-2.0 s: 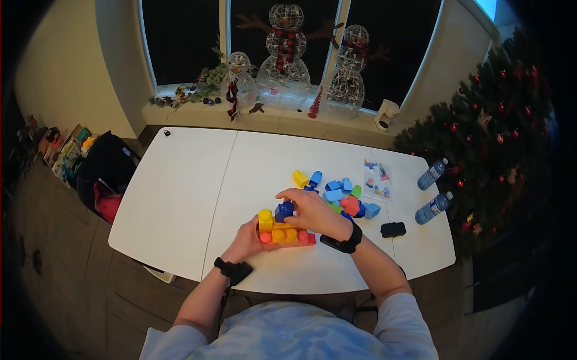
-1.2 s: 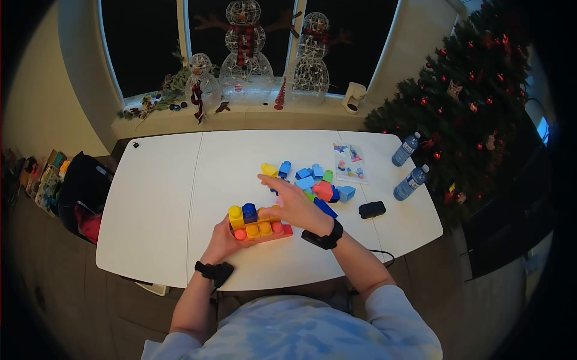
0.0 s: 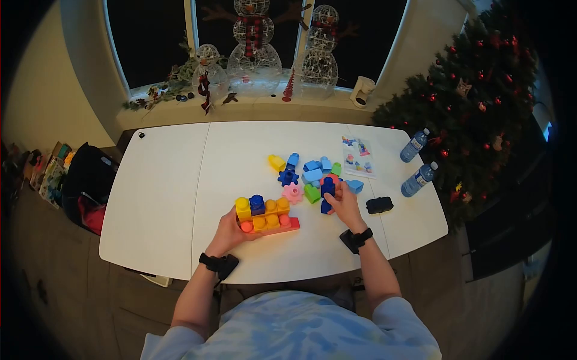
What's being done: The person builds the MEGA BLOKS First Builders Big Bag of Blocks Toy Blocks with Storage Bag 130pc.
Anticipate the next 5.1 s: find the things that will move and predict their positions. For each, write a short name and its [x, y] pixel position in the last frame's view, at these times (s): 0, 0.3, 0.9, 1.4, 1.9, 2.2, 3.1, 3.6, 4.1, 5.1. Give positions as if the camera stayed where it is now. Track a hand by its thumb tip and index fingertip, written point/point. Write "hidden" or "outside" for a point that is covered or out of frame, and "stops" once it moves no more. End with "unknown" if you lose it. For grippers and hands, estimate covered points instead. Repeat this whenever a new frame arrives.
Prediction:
dark blue block: [328, 186] [304, 175] [271, 202] [271, 201] [270, 203] [271, 204] [271, 203] [271, 203] [272, 203] hidden
yellow block: [277, 163] [277, 163] [277, 163] [277, 163] [277, 163] [273, 162] [285, 201] [285, 201] [287, 200] hidden
green block: [312, 193] [312, 193] [312, 193] [312, 193] [312, 193] [312, 193] [312, 193] [312, 193] [306, 171] [240, 202]
left hand: [264, 232]/[252, 207] [262, 233]/[252, 207] [263, 232]/[252, 206] [265, 231]/[253, 208] [262, 234]/[251, 209] [260, 233]/[250, 206] [264, 231]/[252, 206] [262, 233]/[251, 206] [261, 232]/[250, 205] [253, 215]/[248, 199]
right hand: [324, 193]/[332, 185] [302, 187]/[310, 173] [273, 210]/[272, 192] [268, 210]/[269, 192] [282, 155]/[281, 143] [274, 165]/[268, 153] [283, 207]/[280, 188] [314, 172]/[315, 157] [304, 176]/[309, 157] [247, 209]/[233, 187]

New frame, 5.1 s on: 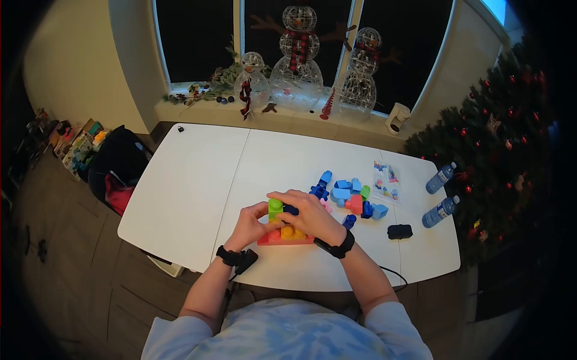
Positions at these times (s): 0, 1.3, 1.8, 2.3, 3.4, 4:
dark blue block: [349, 221] [293, 207] stops
dark blue block: [367, 210] [367, 210] [367, 210] [367, 206] [306, 207] [303, 208]
right hand: [279, 215]/[270, 193] [294, 209]/[290, 193] [293, 212]/[288, 188] [365, 205]/[366, 197] [309, 214]/[306, 194] [340, 173]/[342, 156]

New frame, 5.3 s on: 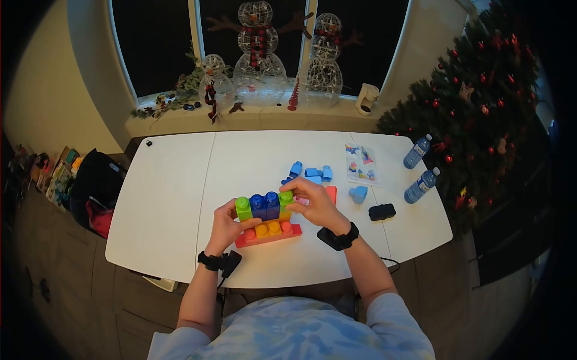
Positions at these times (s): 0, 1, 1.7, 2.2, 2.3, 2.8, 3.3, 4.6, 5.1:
block structure with long red base: [268, 229] [268, 227] [261, 218] [261, 204] stops
dark blue block: [258, 206] [258, 206] [247, 196] [250, 178] [251, 176] [252, 175] [253, 176] hidden hidden
dark blue block: [272, 203] [272, 204] [261, 193] [264, 177] [265, 176] [266, 176] [266, 176] hidden [267, 176]
yellow block: [285, 214] [286, 214] [276, 204] [278, 189] [278, 187] [279, 188] [279, 188] hidden [280, 188]
green block: [243, 208] [242, 208] [233, 200] [237, 181] [238, 180] stops
green block: [286, 200] [288, 199] [277, 189] [279, 174] [280, 173] [280, 173] [280, 173] hidden [281, 174]
medium blue block: [313, 173] [313, 173] [313, 173] [313, 173] [313, 173] [326, 188] [328, 189] [250, 164] [253, 167]
medium blue block: [296, 169] [296, 169] [296, 169] [296, 169] [296, 169] [296, 169] [296, 169] hidden [312, 191]
dark blue gear: hidden [305, 199] [312, 214] stops
left hand: [259, 219]/[252, 203] [260, 218]/[251, 206] [251, 209]/[244, 197] [254, 192]/[246, 176] [255, 190]/[247, 174] [256, 182]/[245, 161] [256, 182]/[249, 168] [256, 182]/[248, 167] [257, 178]/[251, 165]
right hand: [287, 204]/[282, 188] [309, 210]/[301, 193] [343, 190]/[342, 179] [332, 184]/[324, 179] [332, 184]/[324, 179] [331, 185]/[327, 179] [336, 186]/[328, 180] [249, 169]/[250, 159] [309, 186]/[319, 178]

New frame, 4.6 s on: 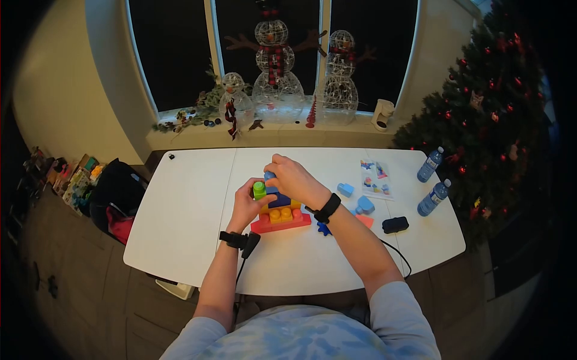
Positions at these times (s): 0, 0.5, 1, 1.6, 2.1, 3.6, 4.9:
medium blue block: hidden [328, 204] [304, 165] [284, 178] [283, 178] [285, 177] hidden
wide light blue block: [365, 205] [365, 205] [365, 205] [365, 205] [365, 205] [330, 164] [279, 171]
left hand: [275, 195]/[267, 181] [276, 191]/[270, 179] [274, 191]/[268, 180] [274, 192]/[267, 181] [274, 191]/[267, 180] [281, 186]/[273, 166] [282, 186]/[275, 174]
right hand: [268, 182]/[269, 173] [325, 200]/[334, 192] [305, 171]/[308, 152] [285, 184]/[284, 166] [359, 187]/[350, 183] [316, 171]/[324, 157] [318, 161]/[323, 151]

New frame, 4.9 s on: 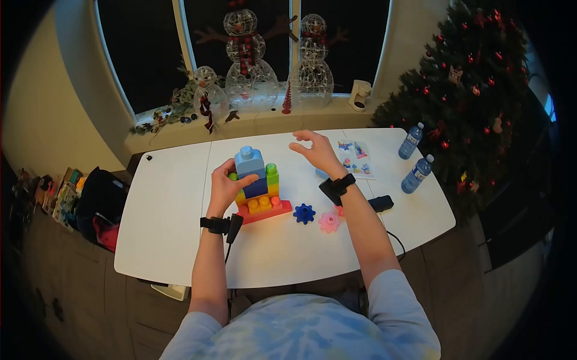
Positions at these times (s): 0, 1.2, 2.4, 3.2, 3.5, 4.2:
block structure with long red base: [260, 203] [259, 203] [259, 185] stops
yellow block: [273, 187] [274, 188] [272, 170] stops
green block: [234, 177] hidden [235, 163] stops
green block: [272, 174] [273, 177] [271, 156] stops
wide light blue block: [249, 160] [247, 163] [249, 140] stops
small light blue block: [321, 173] [245, 145] [245, 124] stops
light blue gear-holder block: [326, 200] [326, 200] [347, 186] [340, 182] [312, 192] [296, 188]
dark blue gear: [304, 213] [304, 213] [304, 213] [306, 212] [297, 197] [286, 198]
left hand: [256, 175]/[248, 163] [258, 175]/[250, 164] [254, 168]/[240, 149] [304, 215]/[303, 206] [290, 197]/[291, 188] [280, 202]/[277, 188]
right hand: [290, 146]/[295, 135] [243, 152]/[241, 132] [352, 191]/[344, 179] [338, 175]/[339, 166] [307, 184]/[311, 177] [296, 195]/[305, 174]

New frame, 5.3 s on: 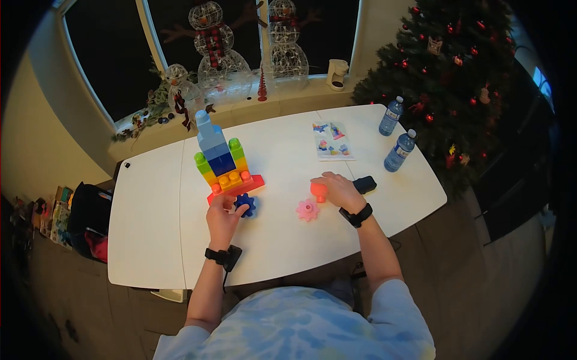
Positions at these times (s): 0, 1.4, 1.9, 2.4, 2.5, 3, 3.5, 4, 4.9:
light blue gear-holder block: hidden hidden [249, 211] hidden hidden hidden [225, 213] [225, 219] [221, 175]
dark blue gear: [245, 205] [248, 199] [248, 199] [243, 216] [243, 217] [241, 228] [226, 225] [226, 228] [220, 185]
pink gear: [307, 210] [280, 203] [303, 215] [303, 212] [305, 209] [305, 211] [297, 218] [295, 214] [289, 210]
coral gear-holder block: [318, 190] [294, 193] [312, 209] [313, 206] [313, 202] [308, 203] [291, 208] [291, 204] [286, 201]
left hand: [244, 205]/[233, 202] [288, 213]/[275, 196] [278, 219]/[283, 208] [240, 220]/[241, 202] [239, 221]/[242, 198] [237, 240]/[240, 215] [230, 235]/[223, 214] [222, 230]/[216, 211] [212, 189]/[212, 171]
right hand: [325, 190]/[314, 179] [290, 194]/[287, 185] [300, 215]/[304, 204] [303, 212]/[306, 193] [304, 212]/[307, 189] [304, 215]/[303, 193] [299, 220]/[291, 201] [298, 217]/[292, 195] [291, 214]/[291, 191]

